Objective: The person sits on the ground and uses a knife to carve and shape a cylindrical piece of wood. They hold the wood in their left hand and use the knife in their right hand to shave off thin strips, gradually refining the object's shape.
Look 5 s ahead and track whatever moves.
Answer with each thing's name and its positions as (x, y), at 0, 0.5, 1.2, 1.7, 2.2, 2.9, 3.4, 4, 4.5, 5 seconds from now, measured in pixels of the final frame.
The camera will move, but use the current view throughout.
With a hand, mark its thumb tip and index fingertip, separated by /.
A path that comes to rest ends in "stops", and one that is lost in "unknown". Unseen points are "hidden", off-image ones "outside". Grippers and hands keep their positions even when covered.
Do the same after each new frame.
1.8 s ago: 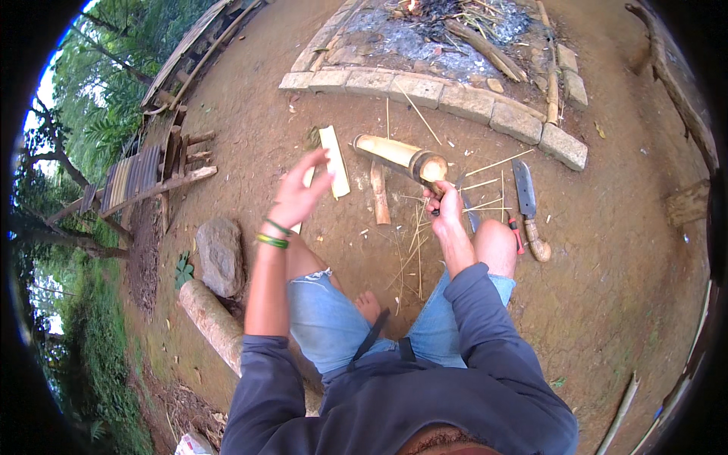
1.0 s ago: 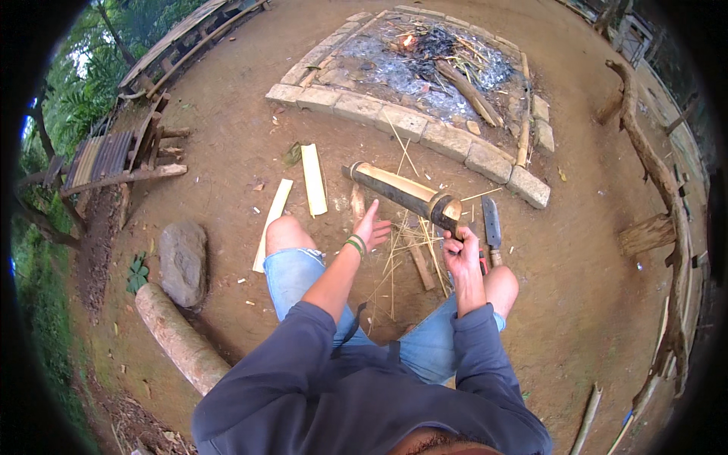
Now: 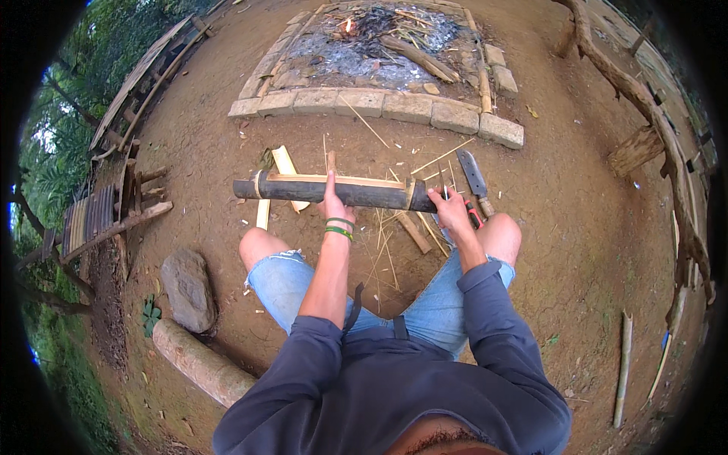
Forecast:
hollowed bamboo tube: (336, 191) (320, 183) (338, 190) (332, 180) (335, 179) (319, 191) (317, 186) (328, 184) (322, 187) (317, 184)
small black-handled knife: (444, 193) (441, 183) (444, 190) (450, 192) (448, 191) (440, 192) (433, 215) (437, 225) (425, 211) (433, 203)
left hand: (329, 173)/(331, 176) (304, 170)/(308, 176) (326, 180)/(336, 178) (320, 181)/(327, 164) (305, 177)/(321, 162) (280, 185)/(298, 169) (283, 181)/(296, 169) (284, 177)/(302, 168) (288, 181)/(308, 177) (291, 176)/(304, 169)
right hand: (428, 191)/(430, 196) (431, 177)/(425, 183) (449, 178)/(434, 188) (456, 184)/(442, 187) (442, 187)/(439, 185) (432, 190)/(426, 195) (431, 228)/(435, 225) (430, 231)/(436, 228) (426, 199)/(416, 197) (420, 193)/(416, 202)

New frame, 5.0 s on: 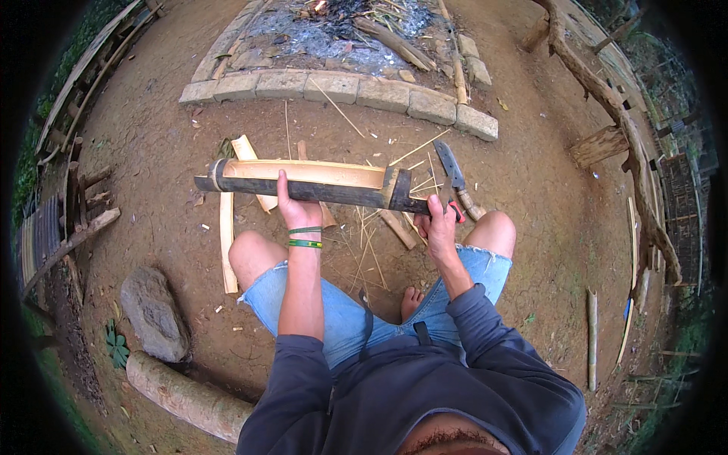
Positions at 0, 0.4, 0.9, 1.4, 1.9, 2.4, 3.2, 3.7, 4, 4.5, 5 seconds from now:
hollowed bamboo tube: (309, 183) (303, 183) (301, 185) (299, 182) (296, 183) (294, 182) (293, 183) (293, 181) (294, 181) (296, 187) (290, 184)
small black-handled knife: (442, 205) (435, 199) (437, 201) (438, 204) (445, 206) (438, 210) (434, 208) (434, 208) (434, 209) (437, 210) (430, 221)
left hand: (276, 174)/(286, 165) (264, 178)/(282, 162) (266, 178)/(286, 162) (253, 187)/(278, 158) (254, 185)/(277, 158) (248, 188)/(271, 158) unknown
right hand: (431, 195)/(421, 203) (439, 185)/(426, 203) (440, 188)/(427, 211) (441, 195)/(418, 196) (448, 192)/(428, 191) (434, 200)/(415, 197) (434, 196)/(413, 192) (434, 195)/(412, 192) (434, 197)/(413, 191) (425, 221)/(416, 197) (423, 213)/(409, 204)

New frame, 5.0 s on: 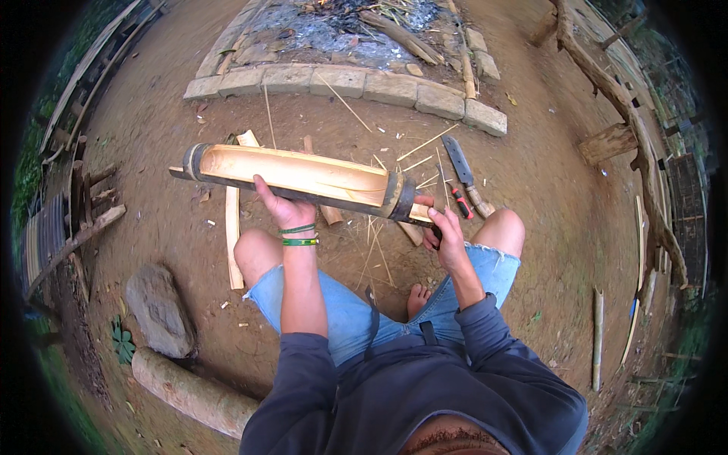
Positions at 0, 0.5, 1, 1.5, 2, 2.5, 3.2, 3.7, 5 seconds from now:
hollowed bamboo tube: (297, 181) (300, 178) (302, 177) (303, 177) (300, 176) (300, 176) (304, 178) (335, 190) (316, 161)
small black-handled knife: (439, 218) (439, 211) (441, 202) (443, 206) (444, 205) (445, 207) (443, 209) (427, 270) (360, 199)
left hand: (251, 180)/(276, 154) (260, 175)/(278, 157) (262, 179)/(276, 157) (269, 177)/(282, 153) (281, 178)/(292, 157) (282, 178)/(294, 155) (271, 177)/(284, 152) (326, 170)/(329, 166) (265, 181)/(267, 151)
right hand: (432, 210)/(418, 201) (436, 199)/(418, 196) (444, 191)/(428, 185) (445, 192)/(430, 185) (445, 199)/(433, 190) (443, 200)/(433, 191) (438, 206)/(429, 195) (410, 257)/(413, 251) (361, 206)/(346, 213)

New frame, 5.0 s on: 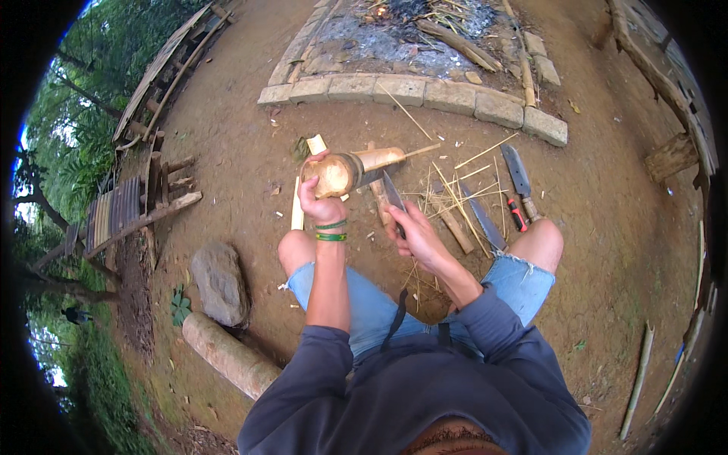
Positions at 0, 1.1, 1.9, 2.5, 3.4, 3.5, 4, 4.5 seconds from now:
hollowed bamboo tube: (358, 166) (369, 175) (365, 168) (377, 162) (385, 172) (386, 173) (386, 182) (382, 196)
small black-handled knife: (395, 201) (390, 214) (392, 197) (403, 216) (421, 203) (418, 203) (414, 211) (423, 212)
left hand: (312, 181)/(317, 157) (308, 201)/(325, 171) (305, 188)/(320, 162) (321, 185)/(336, 157) (318, 198)/(342, 179) (320, 201)/(345, 182) (323, 211)/(350, 191) (314, 227)/(339, 202)
right hand: (394, 208)/(382, 213) (400, 231)/(405, 221) (405, 218)/(406, 209) (413, 226)/(415, 219) (419, 196)/(425, 204) (419, 197)/(426, 209) (417, 205)/(426, 222) (429, 209)/(422, 217)

